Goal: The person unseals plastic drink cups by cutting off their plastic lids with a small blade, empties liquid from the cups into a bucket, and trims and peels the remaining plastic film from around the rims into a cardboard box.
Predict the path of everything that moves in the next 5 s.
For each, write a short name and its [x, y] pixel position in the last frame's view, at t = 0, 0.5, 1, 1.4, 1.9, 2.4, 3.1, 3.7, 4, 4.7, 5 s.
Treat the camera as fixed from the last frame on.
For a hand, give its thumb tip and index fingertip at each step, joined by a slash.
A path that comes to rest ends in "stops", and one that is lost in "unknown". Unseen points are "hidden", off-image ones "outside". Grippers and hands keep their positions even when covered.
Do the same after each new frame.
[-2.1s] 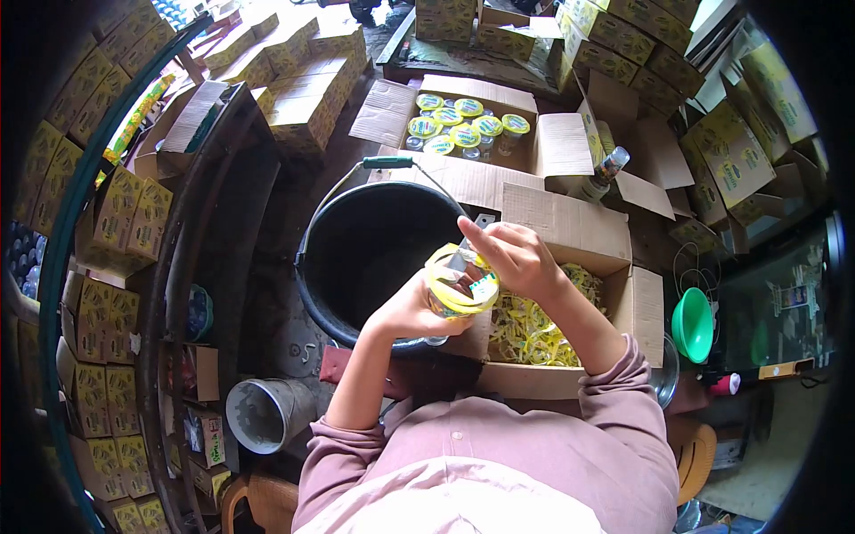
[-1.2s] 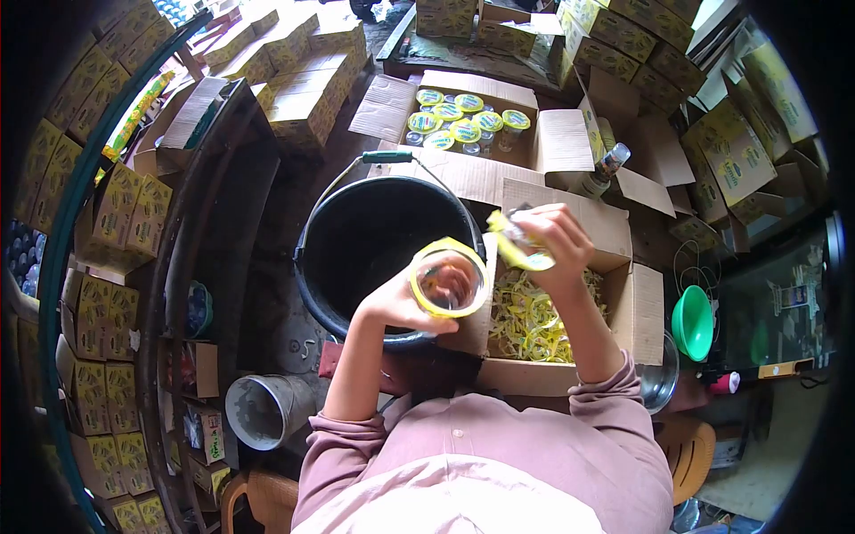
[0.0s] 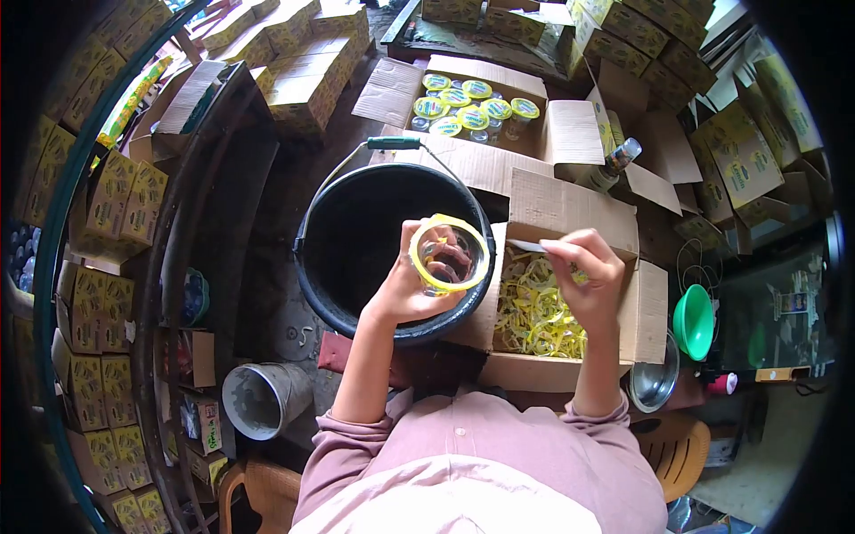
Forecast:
clear plastic cup with yellow rim: [448, 256] [451, 257] [455, 262] [457, 266] [459, 268] [466, 269] [430, 241] [429, 236] [440, 243] [460, 263] [461, 265]
small metal blade: [532, 247] [478, 234] [477, 240] [479, 244] [480, 248] [477, 251] [487, 281] [494, 330] [495, 338] stops
left hand: [466, 292]/[442, 232] [452, 300]/[454, 233] [466, 306]/[462, 231] [465, 309]/[464, 239] [464, 307]/[466, 241] [467, 310]/[471, 246] [456, 276]/[432, 217] [457, 272]/[430, 213] [459, 278]/[443, 220] [457, 299]/[464, 241] [455, 301]/[469, 249]
right hand: [555, 256]/[550, 247] [508, 249]/[499, 234] [504, 255]/[497, 242] [508, 257]/[498, 246] [506, 265]/[499, 253] [503, 262]/[495, 251] [487, 291]/[504, 256] [497, 337]/[506, 312] [497, 347]/[503, 320] [494, 248]/[491, 237] [495, 252]/[497, 245]

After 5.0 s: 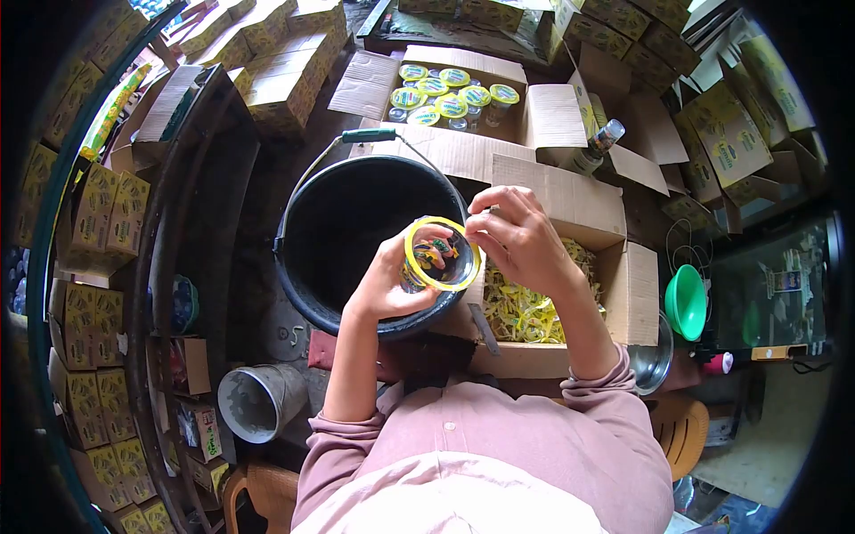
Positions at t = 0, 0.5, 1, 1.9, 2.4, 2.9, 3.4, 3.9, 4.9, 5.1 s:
clear plastic cup with yellow rim: [440, 255] [438, 256] [439, 256] [429, 227] [419, 231] [427, 238] [427, 243] [435, 250] [443, 265] [464, 293]
small metal blade: [484, 328] [484, 328] [484, 328] [532, 265] [497, 256] [488, 251] [485, 225] [495, 228] [507, 267] [535, 280]
left hand: [436, 292]/[447, 238] [435, 296]/[448, 239] [437, 294]/[446, 234] [451, 268]/[414, 198] [452, 262]/[389, 213] [441, 279]/[398, 211] [453, 282]/[394, 222] [456, 292]/[408, 220] [464, 311]/[417, 231] [481, 340]/[437, 252]
right hand: [474, 239]/[475, 232] [527, 228]/[529, 226] [537, 300]/[540, 277] [524, 278]/[529, 265] [485, 266]/[500, 258] [475, 262]/[490, 257] [477, 248]/[486, 240] [489, 247]/[499, 235] [496, 277]/[508, 273] [513, 285]/[526, 277]

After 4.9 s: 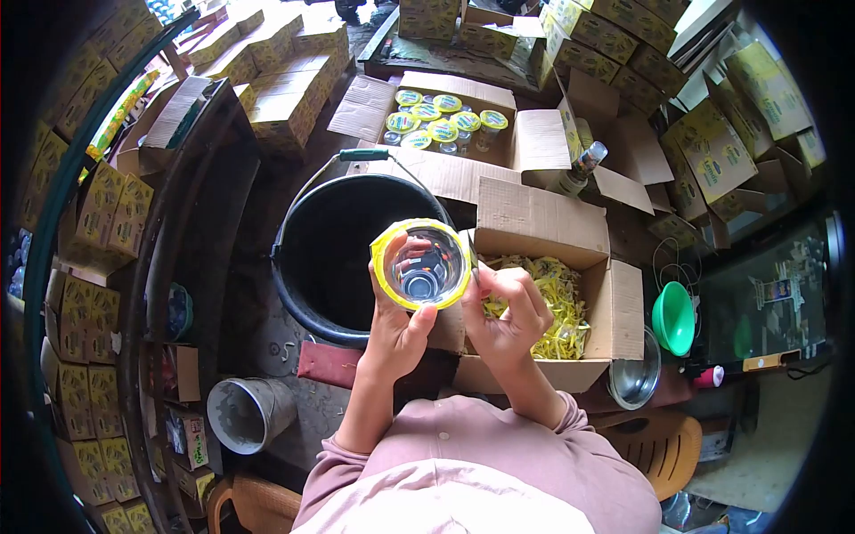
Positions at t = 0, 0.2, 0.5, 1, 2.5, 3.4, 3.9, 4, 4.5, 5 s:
clear plastic cup with yellow rim: [422, 266] [440, 289] [446, 296] [465, 288] [479, 296] [472, 287] [478, 296] [480, 292] [485, 303] [479, 280]
small metal blade: [473, 260] [497, 269] [531, 293] [548, 298] [552, 273] [546, 278] [554, 269] [558, 270] [552, 276] [555, 281]
left hand: [439, 306]/[400, 236] [453, 331]/[417, 254] [453, 341]/[425, 256] [473, 333]/[445, 251] [465, 324]/[472, 259] [497, 326]/[463, 258] [492, 337]/[479, 267] [497, 338]/[481, 263] [499, 347]/[490, 274] [485, 320]/[470, 249]
right hand: [470, 278]/[480, 273] [485, 285]/[495, 275] [504, 295]/[517, 287] [517, 300]/[529, 300] [522, 290]/[536, 281] [522, 292]/[534, 285] [526, 290]/[539, 280] stops

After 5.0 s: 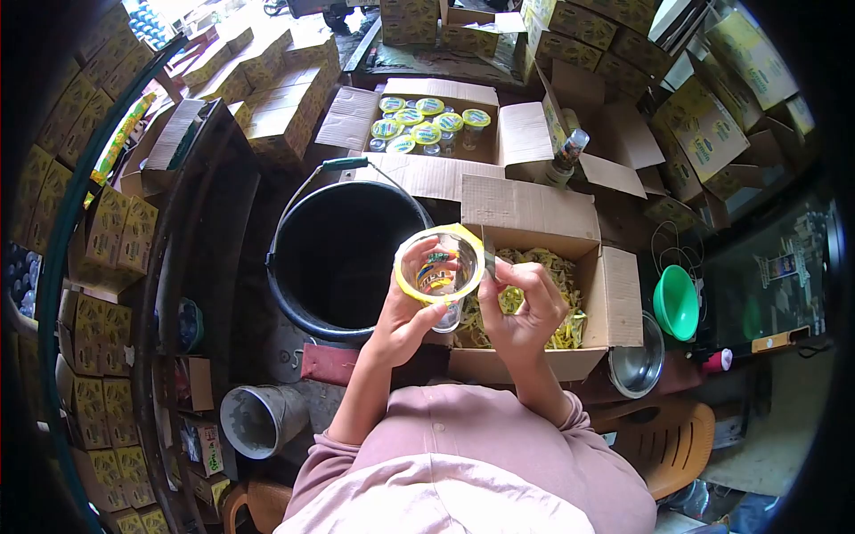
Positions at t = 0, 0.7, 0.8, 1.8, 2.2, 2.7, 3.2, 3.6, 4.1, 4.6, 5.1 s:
clear plastic cup with yellow rim: [440, 270] [448, 292] [446, 291] [442, 290] [439, 289] [436, 293] [446, 299] [450, 302] [448, 301] [461, 318] [455, 283]
small metal blade: [489, 260] [483, 255] [482, 255] [489, 260] [495, 263] [494, 288] [505, 274] [505, 279] [499, 283] [498, 277] [508, 273]
left hand: [447, 306]/[431, 241] [463, 331]/[451, 260] [464, 333]/[448, 258] [465, 327]/[441, 259] [462, 324]/[437, 255] [469, 334]/[434, 256] [470, 343]/[449, 264] [468, 343]/[450, 267] [468, 346]/[449, 265] [467, 361]/[467, 282] [463, 326]/[458, 255]
right hand: [486, 276]/[494, 265] [484, 278]/[491, 262] [485, 277]/[492, 261] [487, 283]/[496, 272] [488, 284]/[500, 277] [485, 301]/[499, 302] [494, 295]/[509, 290] [495, 300]/[512, 300] [494, 302]/[508, 301] [499, 295]/[507, 290] [504, 288]/[515, 282]

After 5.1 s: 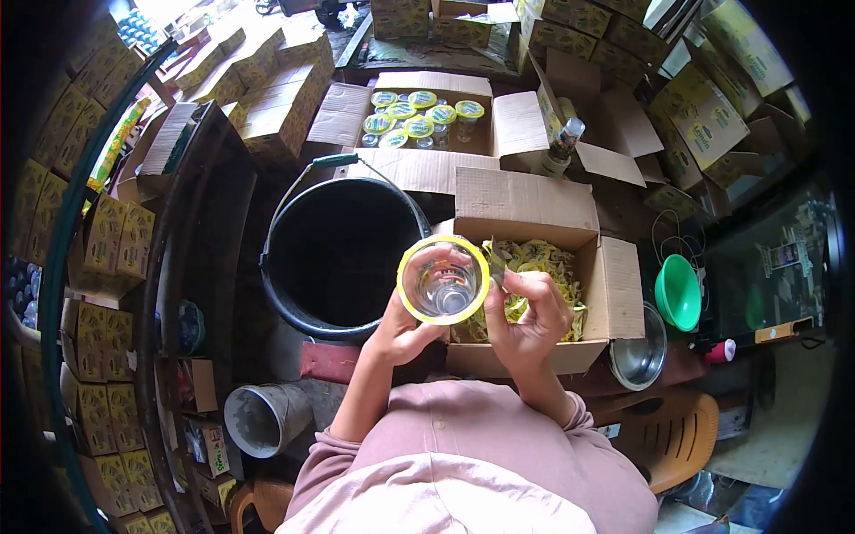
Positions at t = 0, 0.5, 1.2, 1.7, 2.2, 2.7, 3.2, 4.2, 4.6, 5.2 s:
clear plastic cup with yellow rim: [444, 280] [453, 295] [444, 289] [452, 294] [450, 283] [454, 285] [454, 289] [451, 296] [458, 298] [461, 299]
small metal blade: [497, 268] [499, 265] [499, 287] [502, 275] [504, 278] [506, 271] [506, 288] [504, 297] [510, 292] [516, 294]
left hand: [452, 324]/[446, 251] [474, 333]/[454, 258] [471, 329]/[445, 254] [467, 337]/[457, 268] [475, 320]/[450, 249] [474, 324]/[457, 263] [475, 330]/[458, 259] [478, 336]/[457, 262] [481, 337]/[466, 265] [482, 343]/[469, 268]
right hand: [493, 284]/[504, 278] [493, 290]/[504, 284] [489, 304]/[503, 303] [492, 296]/[504, 290] [491, 301]/[506, 297] [493, 291]/[506, 284] [500, 304]/[513, 299] [501, 308]/[512, 307] [502, 307]/[515, 308] [506, 312]/[521, 310]

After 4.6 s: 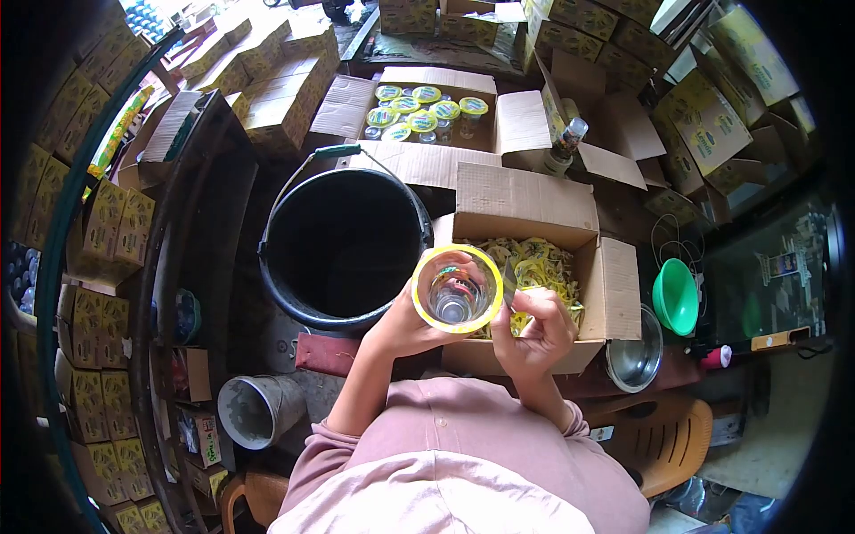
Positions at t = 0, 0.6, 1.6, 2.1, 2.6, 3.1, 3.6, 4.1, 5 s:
clear plastic cup with yellow rim: [457, 290] [460, 290] [467, 290] [465, 280] [463, 280] [465, 281] [470, 291] stops
small metal blade: [509, 284] [516, 286] [515, 266] [513, 272] [512, 266] [523, 273] [520, 276] [528, 269] [523, 269]
left hand: [479, 330]/[465, 256] [480, 335]/[469, 259] [480, 330]/[480, 267] [483, 313]/[465, 246] [480, 316]/[473, 260] [484, 321]/[475, 260] [480, 330]/[479, 267] [481, 320]/[479, 253] [493, 326]/[481, 257]
right hand: [501, 299]/[514, 300] [504, 305]/[520, 303] [508, 288]/[520, 283] [501, 297]/[516, 290] [503, 290]/[516, 279] [514, 289]/[525, 285] stops

